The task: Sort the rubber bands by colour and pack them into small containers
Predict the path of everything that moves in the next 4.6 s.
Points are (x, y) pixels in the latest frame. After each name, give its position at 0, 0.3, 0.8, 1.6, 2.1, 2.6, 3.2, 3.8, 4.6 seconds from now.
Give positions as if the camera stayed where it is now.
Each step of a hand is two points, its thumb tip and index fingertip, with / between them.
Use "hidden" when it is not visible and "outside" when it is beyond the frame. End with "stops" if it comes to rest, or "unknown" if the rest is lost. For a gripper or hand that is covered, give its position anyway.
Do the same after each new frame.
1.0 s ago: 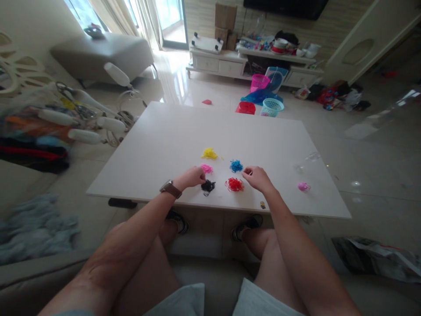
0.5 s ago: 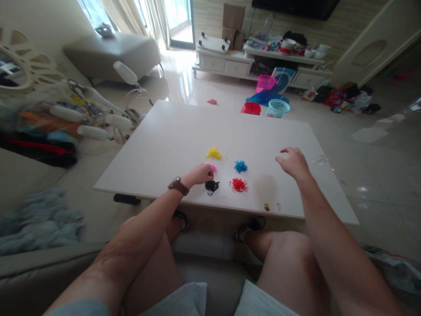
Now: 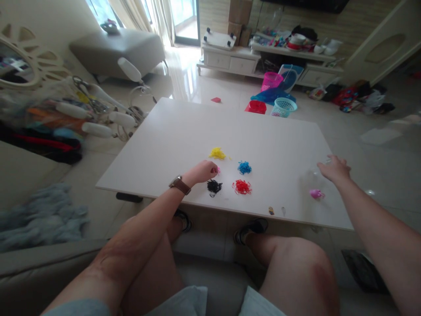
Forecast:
small clear plastic bottle: (326, 162) (316, 155) (233, 170) (222, 163) (227, 171) (230, 175) (229, 174) (231, 172) (231, 158)
red rubber bands: (242, 187) (242, 187) (242, 187) (242, 188) (241, 183) (240, 179) (239, 177) (239, 176) (241, 186)
left hand: (214, 174)/(216, 177) (216, 172)/(219, 172) (230, 179)/(231, 170) (220, 173)/(219, 168) (225, 180)/(227, 172) (228, 181)/(229, 174) (228, 180)/(229, 174) (231, 180)/(232, 172) (233, 168)/(230, 163)
right hand: (319, 161)/(327, 156) (312, 156)/(314, 149) (231, 176)/(235, 162) (244, 186)/(241, 186) (244, 176)/(244, 175) (237, 173)/(238, 173) (236, 171)/(237, 171) (242, 170)/(240, 170) (246, 173)/(244, 173)

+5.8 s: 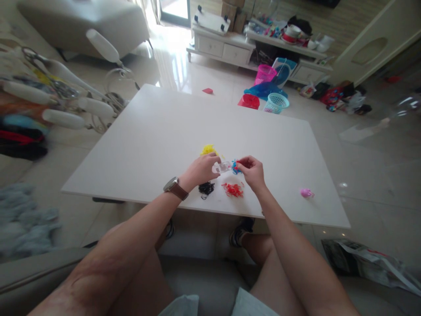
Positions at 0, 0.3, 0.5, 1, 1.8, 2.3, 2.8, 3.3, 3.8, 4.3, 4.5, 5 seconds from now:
small clear plastic bottle: (222, 167) (224, 169) (224, 170) (223, 167) (212, 150) (212, 151) (209, 150) (213, 160) (217, 163) (216, 157) stops
red rubber bands: (236, 165) (236, 164) (236, 164) (231, 166) (230, 191) (230, 191) (218, 172) (224, 160) (224, 163) (229, 188) (229, 188) (233, 180)
left hand: (217, 172)/(221, 167) (221, 175)/(224, 169) (222, 176)/(224, 169) (222, 174)/(224, 168) (215, 159)/(211, 154) (214, 160)/(209, 154) (211, 159)/(207, 154) (207, 164)/(212, 158) (214, 168)/(218, 162) stops
right hand: (235, 164)/(238, 164) (234, 161)/(237, 163) (234, 162)/(236, 163) (234, 166)/(231, 165) (229, 175)/(227, 174) (224, 174)/(220, 175) (220, 173)/(217, 175) (227, 160)/(225, 162) (224, 161)/(228, 161) (228, 188)/(225, 185) (230, 189)/(228, 191) (232, 177)/(233, 177)

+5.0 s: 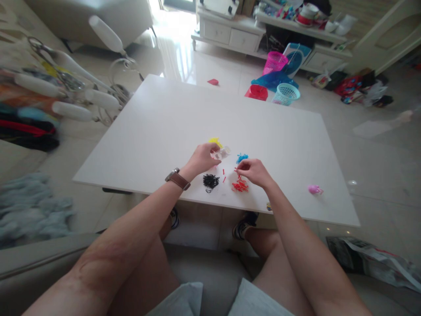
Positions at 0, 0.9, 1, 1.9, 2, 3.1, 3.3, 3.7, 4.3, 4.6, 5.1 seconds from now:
small clear plastic bottle: (222, 153) (228, 161) (228, 161) (229, 158) (227, 152) (225, 150) (224, 151) (223, 157) (224, 155) (223, 149) (223, 149)
red rubber bands: (238, 175) (236, 157) (235, 157) (239, 185) (239, 185) (224, 178) (227, 170) (235, 157) (240, 186) stops
left hand: (219, 162)/(220, 154) (227, 168)/(227, 160) (226, 167)/(227, 160) (227, 165)/(227, 158) (226, 160)/(224, 154) (225, 158)/(223, 152) (222, 159)/(222, 153) (218, 162)/(222, 154) (222, 162)/(224, 154) (225, 158)/(223, 150) (223, 157)/(222, 149)
right hand: (237, 171)/(238, 171) (236, 154)/(237, 155) (235, 155)/(235, 156) (243, 155)/(238, 155) (237, 161)/(234, 160) (226, 177)/(224, 180) (230, 170)/(228, 172) (237, 158)/(235, 160) (249, 179)/(249, 179) (246, 180)/(245, 181) (246, 182)/(241, 183)

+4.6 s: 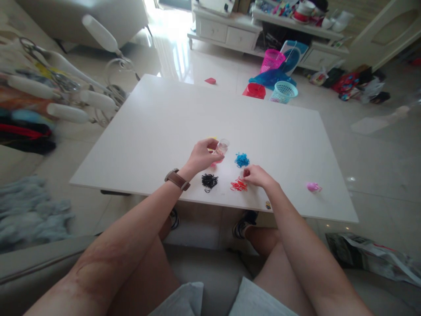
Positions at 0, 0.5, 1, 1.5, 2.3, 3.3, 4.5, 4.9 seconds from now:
small clear plastic bottle: (221, 148) (221, 148) (221, 148) (222, 157) (226, 154) (222, 149) (226, 160) (227, 160)
red rubber bands: (239, 185) (239, 184) (239, 180) (236, 160) (238, 186) (239, 181) (235, 161) (235, 160)
left hand: (223, 157)/(222, 149) (222, 156)/(220, 149) (221, 157)/(220, 149) (215, 161)/(223, 155) (224, 161)/(225, 154) (222, 157)/(223, 149) (223, 165)/(230, 159) (224, 166)/(231, 157)
right hand: (245, 179)/(244, 179) (245, 181)/(241, 182) (245, 178)/(242, 179) (239, 162)/(238, 162) (239, 155)/(240, 152) (236, 176)/(236, 177) (234, 160)/(235, 162) (236, 156)/(240, 156)

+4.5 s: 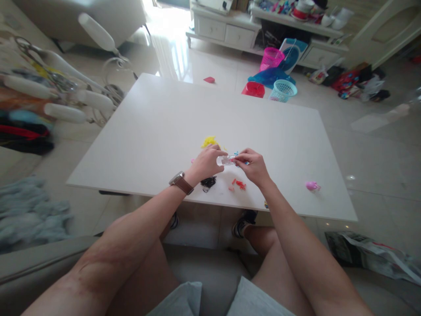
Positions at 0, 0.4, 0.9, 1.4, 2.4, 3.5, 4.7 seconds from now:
small clear plastic bottle: (225, 160) (226, 160) (227, 157) (224, 151) (224, 153) (226, 161) (216, 143)
red rubber bands: (234, 161) (234, 160) (239, 184) (239, 184) (239, 167) (237, 161) (219, 151)
left hand: (221, 165)/(229, 158) (223, 165)/(229, 157) (227, 164)/(229, 156) (226, 156)/(224, 150) (221, 160)/(225, 153) (222, 166)/(230, 159) (219, 147)/(216, 142)
right hand: (233, 160)/(233, 161) (235, 156)/(239, 156) (242, 154)/(248, 150) (241, 178)/(239, 174) (237, 167)/(239, 167) (234, 160)/(240, 157) (227, 172)/(222, 166)

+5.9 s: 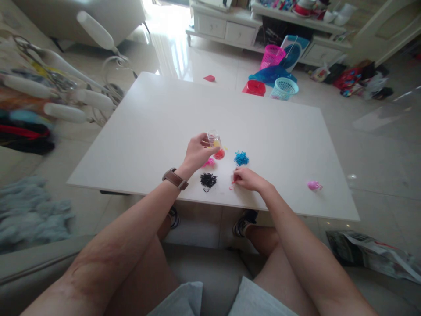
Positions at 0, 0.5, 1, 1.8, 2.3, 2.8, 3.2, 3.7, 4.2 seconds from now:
small clear plastic bottle: (216, 145) (216, 145) (225, 156) (227, 156) (216, 140) (213, 139) (210, 137) (214, 151) (217, 156)
red rubber bands: (220, 154) (220, 154) (237, 157) (227, 157) (216, 146) (213, 144) hidden hidden hidden
black rubber bands: (208, 181) (208, 181) (208, 181) (208, 181) (208, 181) (206, 181) (210, 172) (226, 158) (224, 157)
left hand: (218, 148)/(215, 144) (218, 149)/(216, 144) (218, 160)/(226, 152) (223, 162)/(229, 153) (219, 145)/(215, 138) (216, 145)/(213, 139) (211, 146)/(210, 138) (209, 156)/(216, 147) (214, 160)/(222, 155)
right hand: (238, 181)/(235, 184) (233, 187)/(232, 188) (237, 157)/(236, 159) (240, 157)/(240, 153) (219, 177)/(218, 175) (209, 181)/(205, 183) (214, 171)/(212, 171) (227, 159)/(227, 158) (227, 158)/(227, 159)

